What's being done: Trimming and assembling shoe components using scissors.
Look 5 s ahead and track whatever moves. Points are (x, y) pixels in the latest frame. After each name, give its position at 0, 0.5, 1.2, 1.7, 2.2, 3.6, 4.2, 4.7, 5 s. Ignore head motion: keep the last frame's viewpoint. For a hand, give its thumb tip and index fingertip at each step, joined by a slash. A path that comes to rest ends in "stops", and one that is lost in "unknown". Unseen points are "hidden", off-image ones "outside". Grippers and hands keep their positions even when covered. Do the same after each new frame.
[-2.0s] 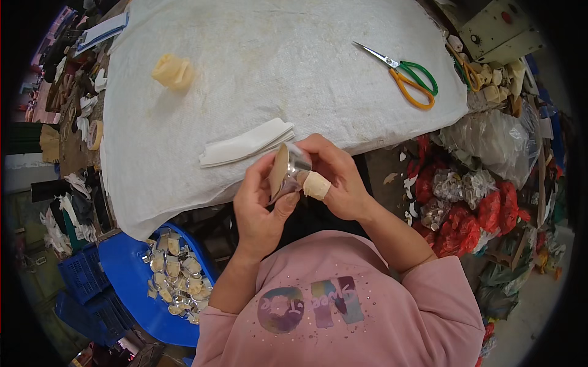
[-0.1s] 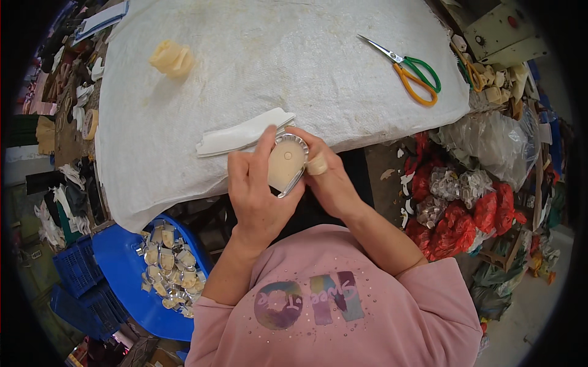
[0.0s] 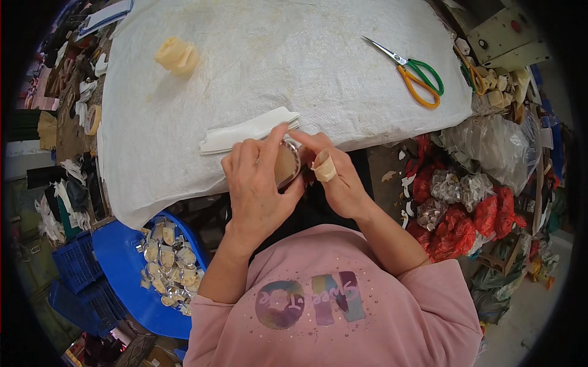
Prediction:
silver-wrapped shoe heel: (288, 163) (282, 152) (327, 127) (319, 129) (319, 128) (318, 122) (319, 119) (310, 118) (312, 119)
green and orange handled scissors: (408, 68) (406, 66) (399, 157) (379, 164) (376, 172) (397, 145) (436, 123) (409, 100) (408, 96)
left hand: (289, 172)/(279, 125) (282, 174)/(270, 122) (317, 147)/(323, 107) (312, 151)/(317, 111) (311, 150)/(316, 111) (305, 140)/(318, 102) (310, 137)/(312, 102) (302, 138)/(309, 102) (305, 139)/(311, 104)
right hand: (311, 158)/(293, 132) (420, 79)/(421, 63) (384, 187)/(383, 157) (366, 190)/(351, 177) (364, 199)/(358, 179) (393, 161)/(393, 137) (431, 144)/(412, 103) (392, 113)/(383, 83) (393, 112)/(383, 84)

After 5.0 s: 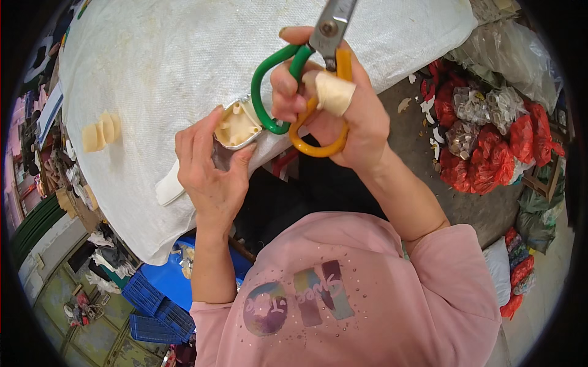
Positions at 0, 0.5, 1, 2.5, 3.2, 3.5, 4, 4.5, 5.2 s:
silver-wrapped shoe heel: (238, 125) (242, 122) (249, 118) hidden hidden hidden hidden hidden hidden
green and orange handled scissors: (320, 55) (331, 12) (289, 18) (304, 4) stops
left hand: (243, 148)/(222, 112) (245, 146)/(219, 110) (248, 142)/(223, 108) (183, 230)/(169, 227) (199, 207)/(189, 201) (201, 206)/(190, 201) (199, 203)/(188, 199) (198, 205)/(186, 201) (204, 196)/(182, 187)
right hand: (318, 88)/(287, 41) (262, 59)/(243, 20) (275, 23)/outside (191, 172)/(187, 170) (192, 162)/(183, 159) (194, 172)/(185, 165) (193, 173)/(181, 166) (193, 169)/(184, 172) (200, 149)/(181, 151)

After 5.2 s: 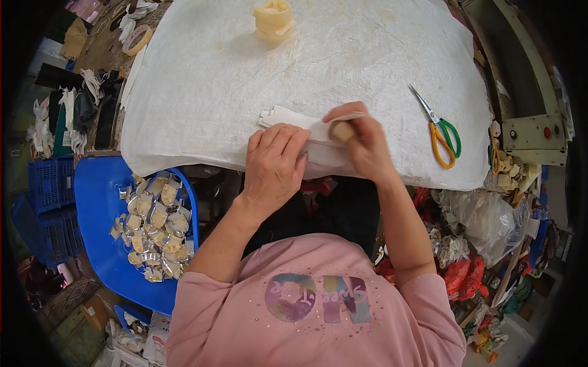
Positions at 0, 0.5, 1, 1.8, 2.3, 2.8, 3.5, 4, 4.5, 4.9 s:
silver wrapping strip with white backing: (317, 125) (316, 115) (215, 37) (255, 29) (292, 46) (300, 49) (292, 73) (284, 147) (304, 160) (310, 169)
beige plastic shoe heel: (273, 12) (273, 12) (277, 13) (326, 61) (344, 58) (382, 81) (406, 106) (423, 121) (425, 179) (361, 198)
beige plastic shoe heel: (274, 23) (274, 23) (272, 23) (321, 67) (330, 63) (367, 77) (366, 87) stops
beige plastic shoe heel: (275, 30) (275, 30) (270, 31) (317, 75) (320, 65) (331, 67) stops
left hand: (300, 157)/(308, 135) (327, 136)/(325, 122) (213, 40)/(233, 32) (262, 31)/(268, 35) (300, 48)/(316, 48) (306, 55)/(314, 57) (291, 80)/(302, 61) (273, 148)/(296, 133) (292, 157)/(312, 141) (315, 170)/(343, 153)
right hand: (344, 130)/(340, 117) (332, 125)/(333, 112) (286, 43)/(277, 5) (335, 89)/(331, 56) (344, 75)/(351, 62) (368, 91)/(383, 68) (405, 122)/(406, 94) (419, 135)/(427, 114) (420, 184)/(438, 160) (360, 191)/(379, 187)

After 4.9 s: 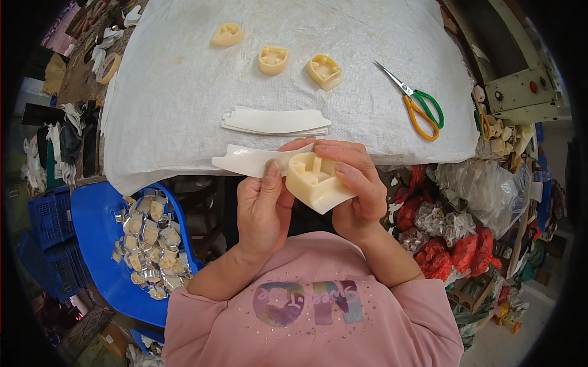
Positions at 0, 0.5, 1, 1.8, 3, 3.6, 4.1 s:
silver wrapping strip with white backing: (269, 161) (274, 166) (278, 154) (290, 173) (304, 165) (297, 174) (309, 171)
beige plastic shoe heel: (317, 181) (317, 176) (306, 163) (308, 165) (312, 177) (305, 185) (318, 182)
left hand: (271, 161)/(302, 140) (274, 166)/(301, 143) (254, 159)/(270, 143) (289, 178)/(286, 153) (293, 187)/(291, 169) (289, 177)/(292, 175) (304, 186)/(304, 174)
right hand: (327, 177)/(338, 167) (322, 172)/(331, 158) (323, 173)/(321, 154) (320, 183)/(309, 172) (328, 191)/(319, 171) (326, 198)/(316, 183) (330, 191)/(323, 177)

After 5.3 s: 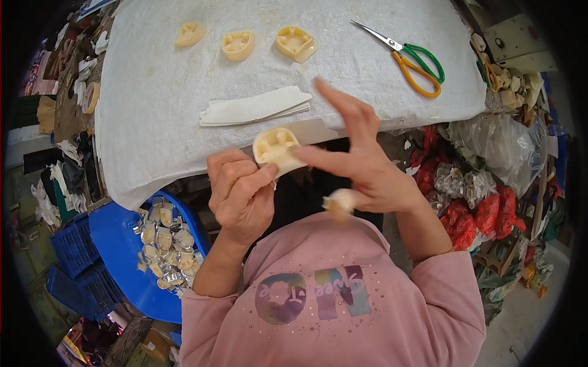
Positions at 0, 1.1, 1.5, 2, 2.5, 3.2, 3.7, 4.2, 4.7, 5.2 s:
silver wrapping strip with white backing: (299, 134) (316, 153) (325, 162) (315, 151) (329, 149) (332, 150) (318, 144) (308, 151) (309, 156) (308, 144)
beige plastic shoe heel: (278, 150) (306, 162) (319, 182) (307, 163) (319, 164) (321, 161) (319, 170) (308, 175) (317, 178) (309, 168)
left hand: (280, 169)/(276, 169) (303, 182)/(306, 179) (306, 191)/(306, 196) (304, 174)/(295, 171) (313, 164)/(301, 157) (314, 163)/(304, 161) (302, 162)/(308, 120) (289, 148)/(307, 127) (272, 145)/(303, 117) (285, 142)/(290, 121)
right hand: (316, 196)/(295, 160) (329, 157)/(316, 160) (329, 191)/(308, 140) (342, 151)/(322, 111) (328, 160)/(324, 149) (348, 130)/(330, 116) (326, 187)/(325, 127) (313, 196)/(320, 130) (314, 139)/(305, 143) (315, 161)/(301, 128)

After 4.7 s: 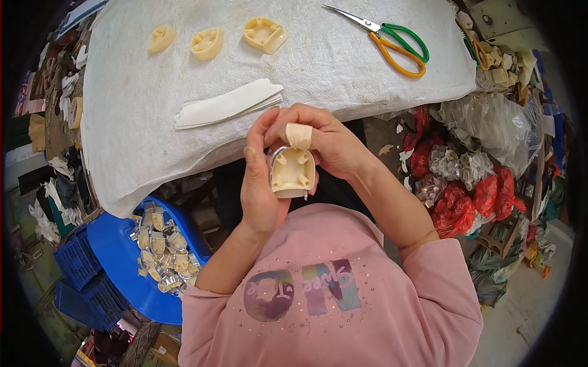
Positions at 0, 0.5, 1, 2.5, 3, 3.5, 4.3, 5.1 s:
silver wrapping strip with white backing: (281, 150) (279, 138) (271, 131) (267, 134) (280, 129) (285, 120) (280, 116) (233, 148)
beige plastic shoe heel: (292, 172) (282, 162) (277, 155) (268, 147) (283, 155) (283, 149) (276, 141) (255, 137)
left hand: (239, 143)/(274, 109) (253, 139)/(260, 115) (246, 140)/(263, 120) (295, 182)/(231, 103) (284, 168)/(273, 125) (294, 153)/(269, 122) (287, 143)/(258, 107) (235, 157)/(247, 100)
right hand: (285, 132)/(277, 136) (288, 154)/(270, 122) (292, 153)/(270, 122) (276, 152)/(274, 123) (291, 120)/(287, 128) (300, 122)/(280, 117) (274, 146)/(276, 106) (406, 59)/(403, 35)

